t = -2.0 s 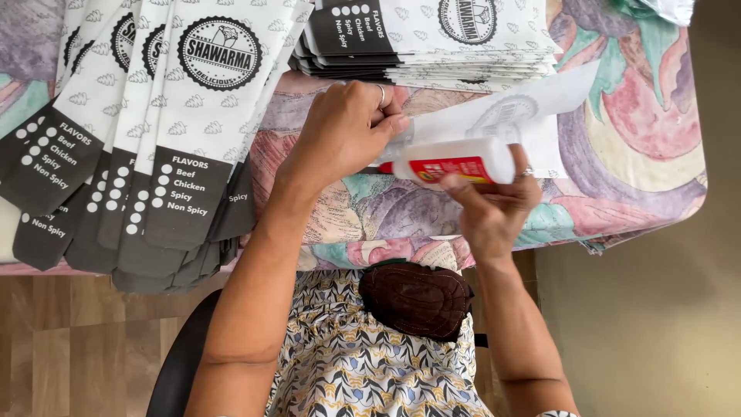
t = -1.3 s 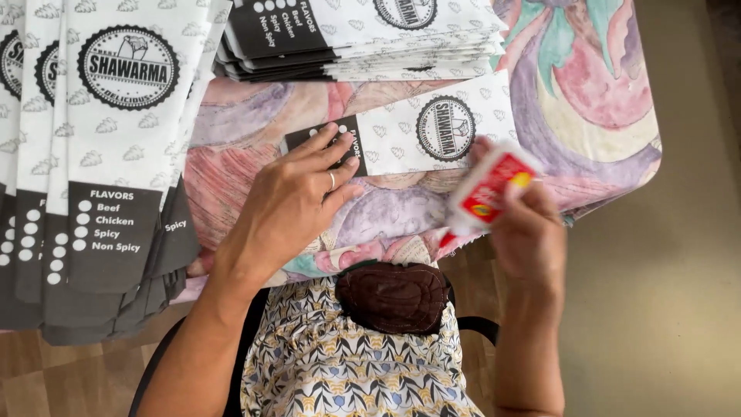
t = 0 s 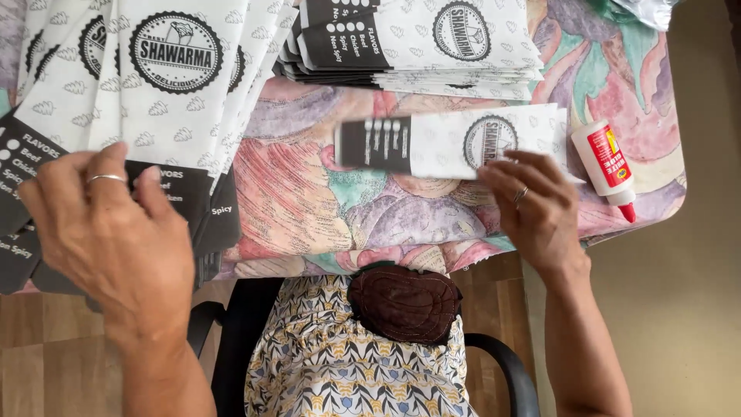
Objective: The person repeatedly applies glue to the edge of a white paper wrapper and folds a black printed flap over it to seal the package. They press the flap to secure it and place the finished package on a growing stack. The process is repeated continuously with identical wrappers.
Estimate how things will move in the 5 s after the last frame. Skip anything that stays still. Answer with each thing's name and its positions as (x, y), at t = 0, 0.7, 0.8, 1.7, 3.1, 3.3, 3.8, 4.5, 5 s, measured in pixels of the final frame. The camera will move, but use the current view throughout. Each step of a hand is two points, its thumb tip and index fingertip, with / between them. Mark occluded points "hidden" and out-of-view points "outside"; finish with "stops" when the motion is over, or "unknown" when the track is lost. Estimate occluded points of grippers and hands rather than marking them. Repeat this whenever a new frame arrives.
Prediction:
white glue bottle with red cap: (604, 164) (683, 188) (670, 197) (651, 199) (548, 231) (642, 218) (678, 194) (640, 166) (713, 196)
shawarma paper wrapper: (446, 144) (421, 45) stops
shawarma paper wrapper: (171, 110) (455, 145) (455, 146) (476, 147) (454, 152) (455, 147) (453, 113) (158, 117) (146, 115)
shawarma paper wrapper: hidden (569, 149) (568, 149) hidden (569, 150) (569, 154) (459, 154) stops
left hand: (151, 162)/(115, 144) (402, 182)/(401, 169) (402, 176)/(406, 159) (403, 146)/(394, 147) (395, 204)/(407, 180) (414, 175)/(405, 150) (393, 133)/(390, 110) (219, 151)/(141, 131) (421, 205)/(424, 169)
right hand: (486, 178)/(478, 174) (660, 189)/(674, 193) (656, 201)/(685, 205) (639, 201)/(665, 212) (563, 227)/(552, 196) (657, 204)/(637, 198) (583, 158)/(600, 146) (628, 175)/(638, 154) (704, 196)/(709, 194)

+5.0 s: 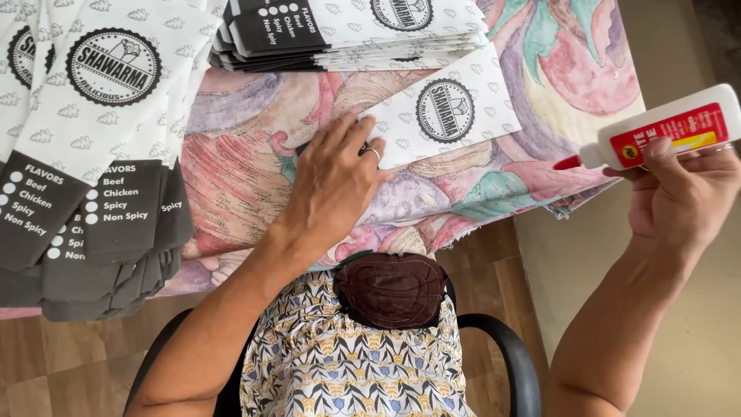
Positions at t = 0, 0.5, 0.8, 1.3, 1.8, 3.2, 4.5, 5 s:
white glue bottle with red cap: (662, 133) (583, 157) (556, 166) (552, 169) (400, 166) (486, 216) (571, 129) (571, 129)
shawarma paper wrapper: (411, 122) (410, 144) (414, 145) (415, 141) (437, 125) (403, 146) (398, 152) (398, 152)
left hand: (381, 180)/(378, 143) (370, 151)/(356, 155) (367, 143)/(358, 144) (368, 140)/(354, 142) (368, 128)/(356, 138) (372, 213)/(382, 178) (365, 201)/(376, 179) (370, 203)/(374, 181)
right hand: (653, 133)/(660, 132) (572, 170)/(606, 210) (550, 179)/(582, 215) (545, 182)/(576, 217) (395, 182)/(416, 157) (503, 211)/(494, 172) (489, 179)/(482, 178) (481, 177)/(485, 180)

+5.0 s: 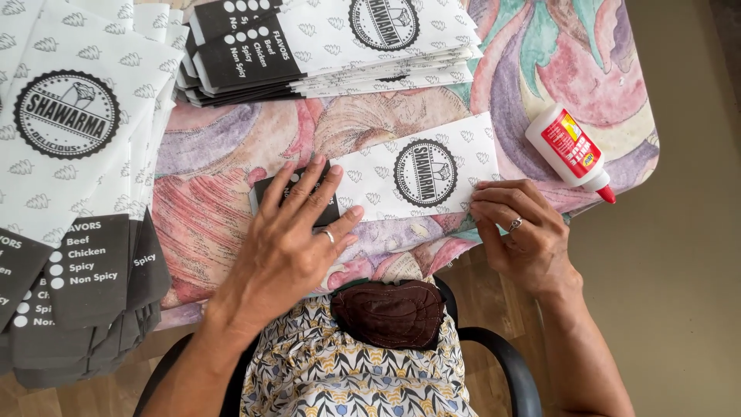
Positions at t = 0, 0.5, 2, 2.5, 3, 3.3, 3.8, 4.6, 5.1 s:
white glue bottle with red cap: (570, 149) (570, 149) (615, 155) (565, 183) (606, 177) (552, 180) (371, 209) (575, 147) (567, 153)
shawarma paper wrapper: (46, 168) (46, 168) (389, 156) (401, 155) (406, 152) (404, 147) (409, 141) (390, 156) (384, 154)
shawarma paper wrapper: (382, 181) (376, 184) (333, 36) stops
left hand: (355, 236)/(357, 214) (379, 258)/(376, 209) (343, 211)/(346, 193) (335, 172)/(329, 175) (333, 170)/(323, 172) (333, 162)/(325, 167) (311, 157)/(313, 164) (338, 205)/(342, 193) (322, 203)/(318, 195)
right hand: (472, 207)/(475, 211) (463, 251)/(483, 194) (588, 169)/(620, 160) (548, 192)/(581, 183) (589, 183)/(621, 192) (535, 183)/(563, 192) (373, 211)/(396, 178) (588, 131)/(606, 118) (468, 186)/(464, 182)

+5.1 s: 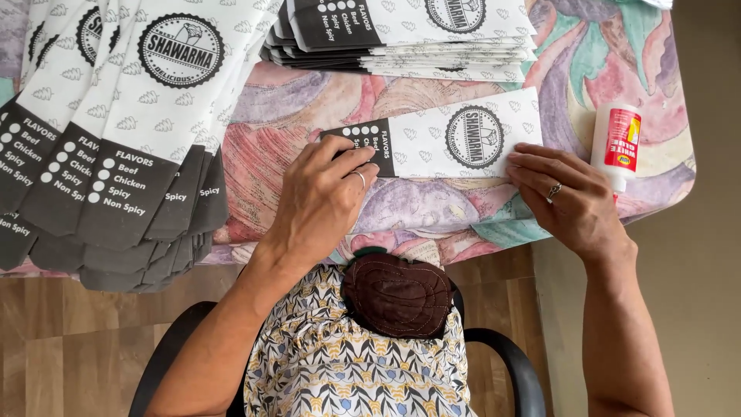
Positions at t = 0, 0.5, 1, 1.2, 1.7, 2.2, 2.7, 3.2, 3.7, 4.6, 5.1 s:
shawarma paper wrapper: (434, 141) (433, 139) (434, 139) (433, 139) (435, 142) (434, 149) (429, 148) (436, 147) (438, 148) (405, 13) (409, 18)
shawarma paper wrapper: (159, 104) (159, 104) (159, 104) (159, 104) (159, 104) (159, 104) (159, 104) (159, 104) (159, 104) (181, 107) (434, 141)
left hand: (370, 178)/(368, 168) (367, 172)/(366, 174) (361, 174)/(383, 168) (357, 188)/(389, 172) (360, 188)/(392, 173) (403, 173)/(407, 118) (351, 180)/(335, 132) (354, 182)/(337, 130) (356, 183)/(336, 132) (139, 151)/(92, 122) (368, 179)/(366, 156)
right hand: (513, 178)/(510, 172) (510, 175)/(508, 170) (532, 171)/(509, 166) (535, 177)/(489, 170) (454, 180)/(471, 140) (455, 182)/(462, 102) (454, 178)/(473, 93) (502, 153)/(512, 89) (503, 221)/(540, 159) (456, 59)/(454, 30) (577, 143)/(591, 137)

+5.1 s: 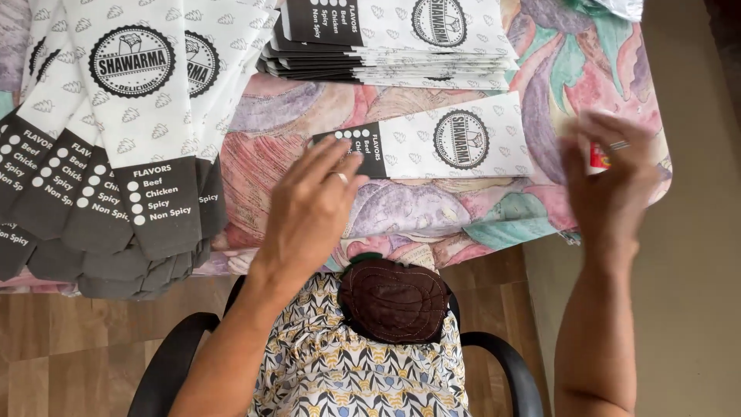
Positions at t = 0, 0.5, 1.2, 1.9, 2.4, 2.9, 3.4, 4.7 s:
white glue bottle with red cap: (596, 155) (650, 161) (611, 172) (515, 170) (397, 170) (601, 139) (598, 146) (598, 146)
shawarma paper wrapper: (423, 144) (425, 146) (437, 145) (443, 145) (460, 127) (426, 148) (416, 147) (417, 146)
left hand: (361, 181)/(358, 159) (384, 180)/(383, 161) (380, 154)/(374, 149) (379, 150)/(372, 153) (379, 147)/(371, 144) (383, 188)/(385, 168) (371, 178)/(365, 172) (357, 191)/(386, 173)
right hand: (557, 145)/(570, 139) (634, 163)/(652, 160) (592, 172)/(628, 183) (501, 180)/(534, 162) (388, 181)/(410, 166) (608, 119)/(630, 119) (488, 185)/(485, 180) (507, 184)/(479, 176)

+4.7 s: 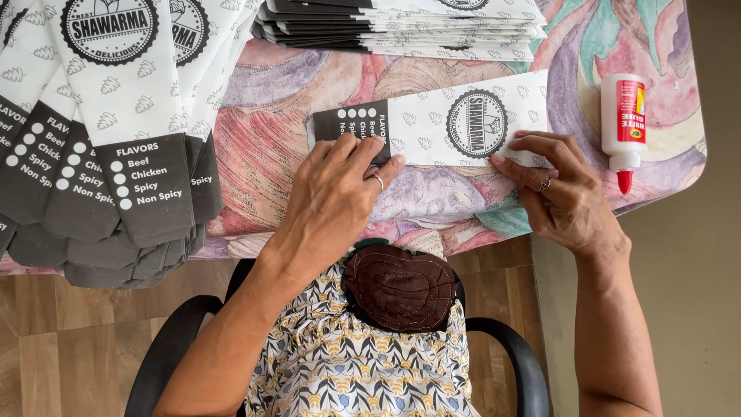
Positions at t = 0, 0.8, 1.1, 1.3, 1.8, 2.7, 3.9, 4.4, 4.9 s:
white glue bottle with red cap: (624, 124) (624, 124) (624, 124) (624, 124) (624, 124) (624, 124) (624, 124) (633, 130) (658, 159)
shawarma paper wrapper: (431, 126) (448, 128) (433, 133) (435, 132) (430, 128) (435, 143) (440, 38) outside outside
shawarma paper wrapper: (127, 87) (127, 87) (127, 87) (127, 87) (127, 87) (127, 87) (148, 65) (438, 133) (455, 125)
left hand: (363, 176)/(396, 156) (434, 137)/(423, 125) (386, 150)/(369, 125) (360, 161)/(330, 142) (356, 156)/(328, 113) (401, 218)/(377, 169) (203, 107)/(165, 66) (391, 172)/(403, 149) (401, 131)/(398, 124)
right hand: (528, 169)/(498, 161) (472, 160)/(474, 79) (475, 163)/(479, 83) (480, 163)/(502, 71) (505, 141)/(533, 71) (544, 213)/(523, 206) (508, 71)/(481, 49) (636, 142)/(689, 112) (652, 168)/(703, 151)

